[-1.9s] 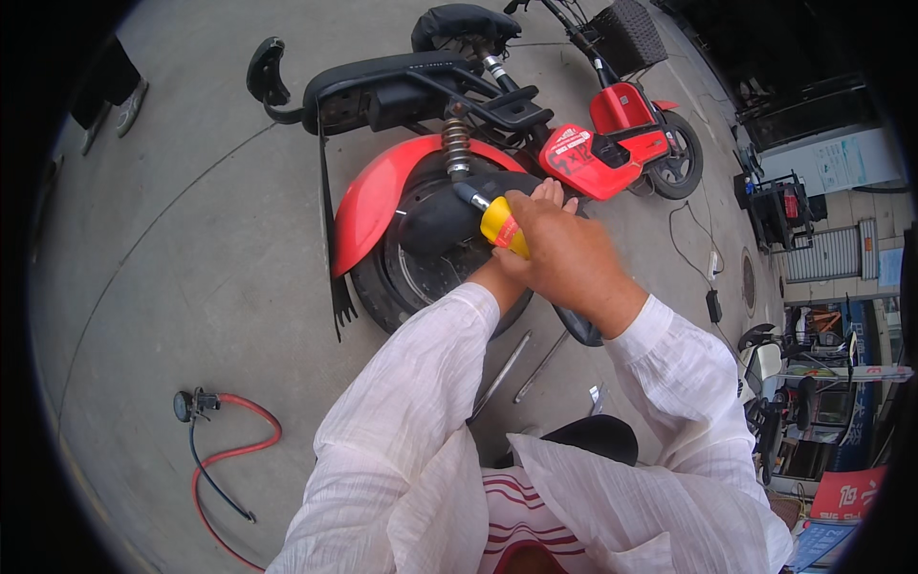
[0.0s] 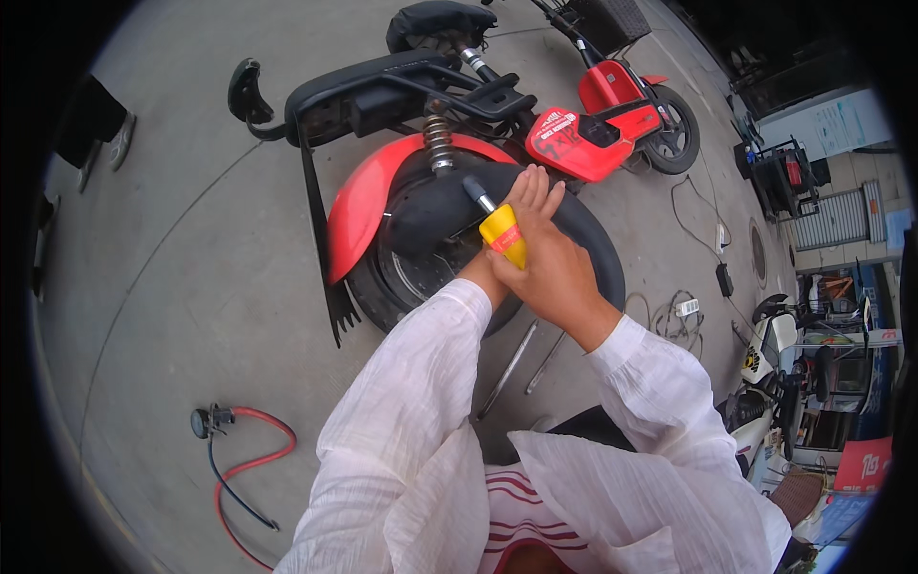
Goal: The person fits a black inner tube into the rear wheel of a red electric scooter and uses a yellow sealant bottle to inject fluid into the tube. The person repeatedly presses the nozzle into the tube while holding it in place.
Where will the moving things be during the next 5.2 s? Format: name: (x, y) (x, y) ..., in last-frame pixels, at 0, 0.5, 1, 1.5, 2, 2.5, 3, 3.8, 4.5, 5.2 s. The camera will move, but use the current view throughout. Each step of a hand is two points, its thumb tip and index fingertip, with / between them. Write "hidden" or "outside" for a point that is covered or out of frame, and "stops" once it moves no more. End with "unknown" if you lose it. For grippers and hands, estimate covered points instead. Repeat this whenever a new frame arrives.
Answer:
yellow handheld tool with grey tip: (506, 238) (512, 237) (516, 244) (512, 248) (504, 256) (500, 260) (503, 236) (568, 219) (639, 293) (635, 290)
black inner tube: (519, 198) (518, 195) (522, 196) (521, 198) (515, 195) (512, 194) (517, 193) (501, 194) (563, 186) (586, 213)
left hand: (545, 226)/(559, 181) (544, 227)/(561, 182) (547, 229)/(561, 183) (546, 229)/(561, 183) (545, 229)/(559, 183) (545, 227)/(558, 182) (550, 225)/(560, 184) (539, 222)/(558, 186) (519, 194)/(545, 145) (559, 230)/(581, 183)
right hand: (495, 259)/(515, 204) (498, 258)/(518, 209) (501, 265)/(523, 215) (497, 271)/(515, 217) (495, 270)/(514, 217) (493, 277)/(511, 220) (496, 254)/(513, 203) (543, 219)/(561, 202) (638, 276)/(636, 264) (639, 280)/(629, 263)

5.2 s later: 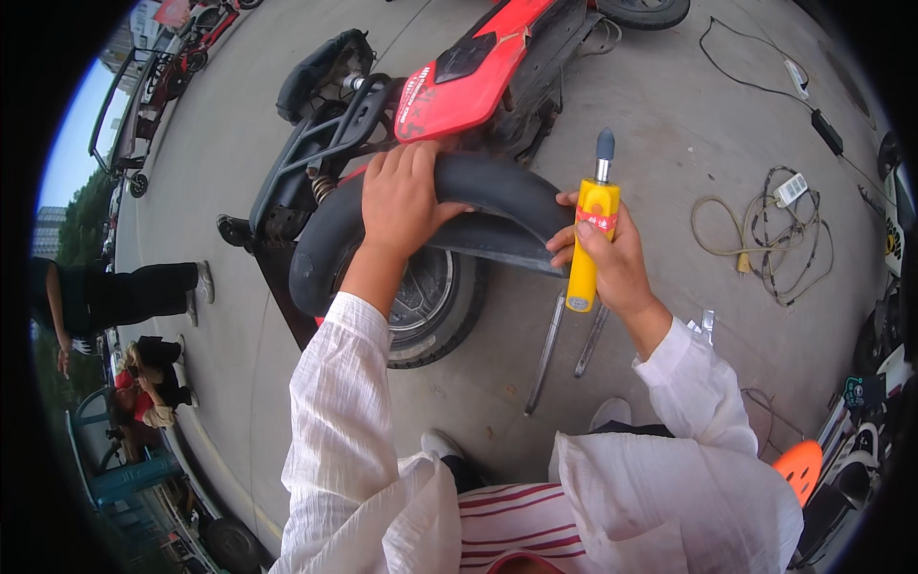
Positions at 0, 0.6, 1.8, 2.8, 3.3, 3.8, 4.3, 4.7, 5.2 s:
yellow handheld tool with grey tip: (592, 232) (586, 233) (597, 233) (611, 230) (609, 243) (607, 233) (520, 156) (475, 165) (484, 165)
black inner tube: (452, 178) (426, 188) (448, 184) (460, 180) (435, 144) (392, 132) (327, 172) (286, 191) (282, 211)
left hand: (463, 205)/(438, 144) (411, 212)/(378, 163) (456, 210)/(465, 177) (475, 202)/(459, 143) (426, 172)/(384, 123) (400, 160)/(360, 107) (352, 206)/(312, 181) (298, 245)/(258, 252) (307, 248)/(254, 249)
right hand: (578, 218)/(573, 193) (569, 215)/(566, 191) (581, 212)/(576, 196) (620, 201)/(592, 190) (616, 220)/(590, 197) (596, 223)/(582, 183) (494, 160)/(490, 102) (451, 179)/(435, 102) (462, 168)/(455, 106)

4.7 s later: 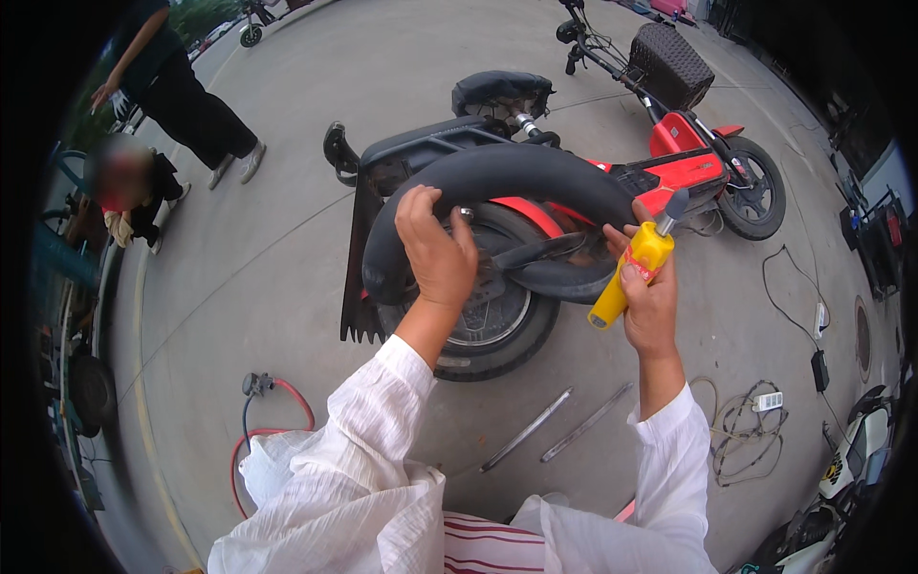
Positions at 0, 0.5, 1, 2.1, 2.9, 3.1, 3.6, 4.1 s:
yellow handheld tool with grey tip: (638, 267) (640, 271) (682, 332) (641, 336) (565, 337) stops
black inner tube: (502, 171) (484, 180) (531, 244) (539, 263) (536, 255) stops
left hand: (455, 212)/(434, 188) (464, 221)/(440, 185) (571, 259)/(523, 217) (537, 286)/(538, 255) (531, 279)/(530, 251) (528, 281)/(540, 259) stops
right hand: (622, 265)/(640, 211) (634, 263)/(644, 221) (679, 314)/(681, 288) (630, 325)/(640, 299) (540, 321)/(554, 318) stops

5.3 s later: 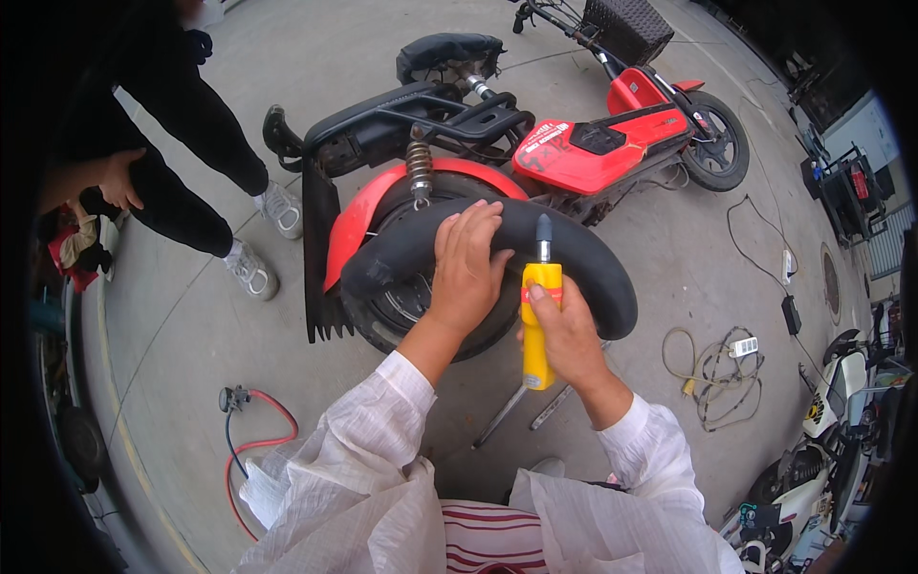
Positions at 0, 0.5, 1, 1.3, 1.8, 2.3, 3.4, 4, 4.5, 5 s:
yellow handheld tool with grey tip: (541, 310) (532, 309) (516, 307) (526, 308) (516, 305) (521, 305) (518, 303) (518, 305) (538, 290) (598, 302)
black inner tube: hidden (504, 229) (510, 230) (509, 231) (506, 231) (507, 230) (505, 234) (506, 233) (521, 216) (498, 218)
right hand: (530, 284)/(527, 286) (518, 287)/(520, 289) (498, 285)/(506, 290) (510, 283)/(517, 288) (503, 280)/(504, 279) (504, 280)/(507, 280) (505, 273)/(502, 282) (512, 273)/(507, 279) (532, 306)/(514, 270) (646, 298)/(533, 305)

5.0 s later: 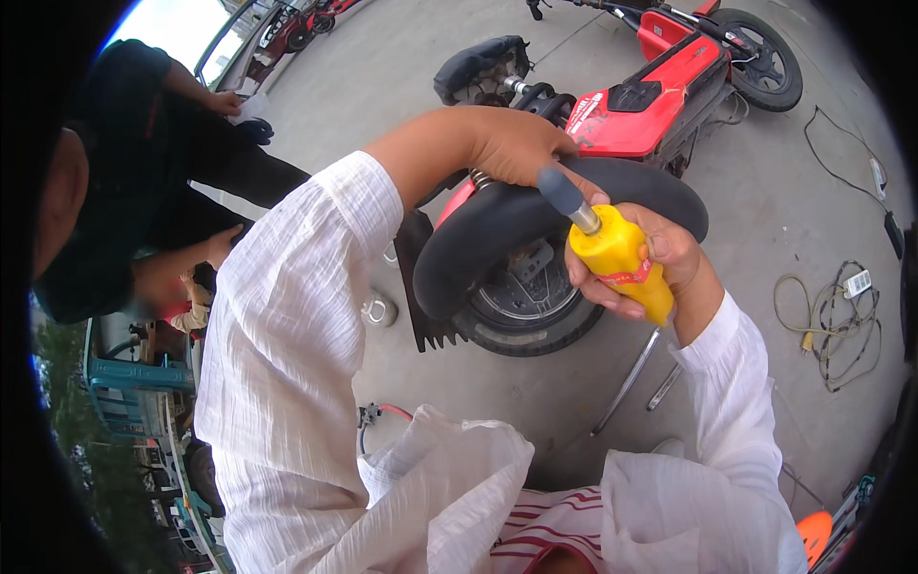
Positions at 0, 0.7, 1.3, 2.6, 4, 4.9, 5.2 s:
yellow handheld tool with grey tip: (620, 260) (526, 255) (523, 256) (528, 264) (516, 279) (525, 246) (518, 259)
black inner tube: (538, 205) (515, 163) (512, 166) (518, 174) (510, 163) (504, 155) (502, 158)
left hand: (597, 209)/(563, 171) (564, 141)/(518, 145) (558, 141)/(514, 153) (568, 149)/(518, 157) (542, 132)/(507, 145) (522, 130)/(500, 154) (520, 131)/(501, 157)
right hand: (659, 243)/(567, 277) (510, 276)/(528, 219) (505, 281)/(528, 229) (513, 286)/(546, 248) (507, 301)/(530, 258) (513, 268)/(536, 226) (511, 278)/(532, 234)

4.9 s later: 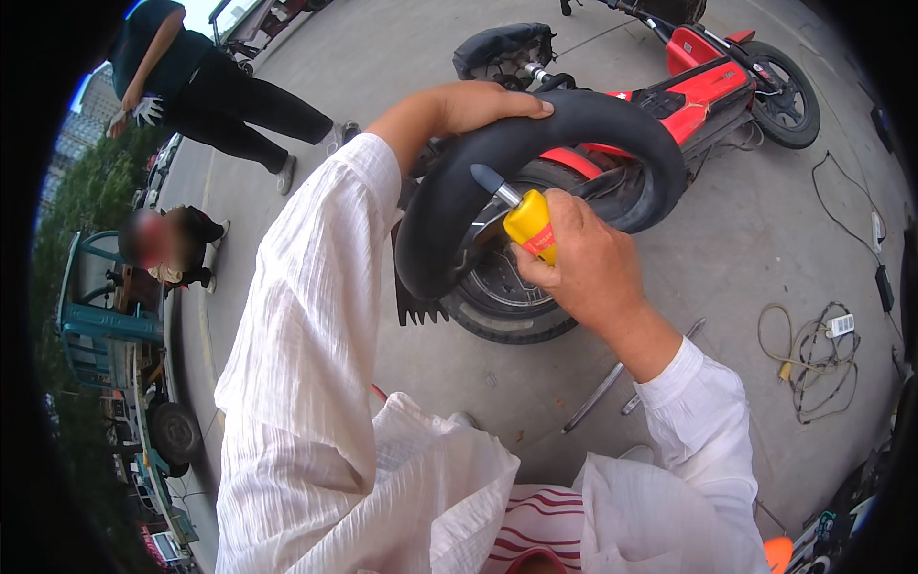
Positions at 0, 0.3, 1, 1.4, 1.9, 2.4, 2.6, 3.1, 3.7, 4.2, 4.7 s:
yellow handheld tool with grey tip: (535, 228) (526, 241) (535, 234) (557, 193) (572, 148) (550, 205) (511, 237) (492, 241) (490, 245) (485, 244) (495, 247)
black inner tube: (524, 135) (521, 137) (521, 137) (514, 143) (493, 154) (470, 170) (472, 174) (479, 175) (482, 172) (482, 161) (488, 174)
left hand: (549, 112)/(518, 134) (547, 112)/(518, 137) (545, 115)/(519, 139) (552, 115)/(534, 140) (496, 137)/(520, 122) (479, 165)/(484, 163) (480, 167)/(492, 163) (480, 171)/(493, 166) (478, 170)/(491, 166) (464, 174)/(486, 172) (472, 175)/(484, 168)
right hand: (519, 249)/(550, 209) (515, 259)/(544, 217) (519, 260)/(547, 219) (524, 211)/(550, 163) (574, 106)/(544, 115) (521, 217)/(532, 186) (491, 261)/(510, 208) (476, 264)/(498, 215) (475, 263)/(499, 219) (474, 264)/(494, 219) (481, 263)/(502, 218)

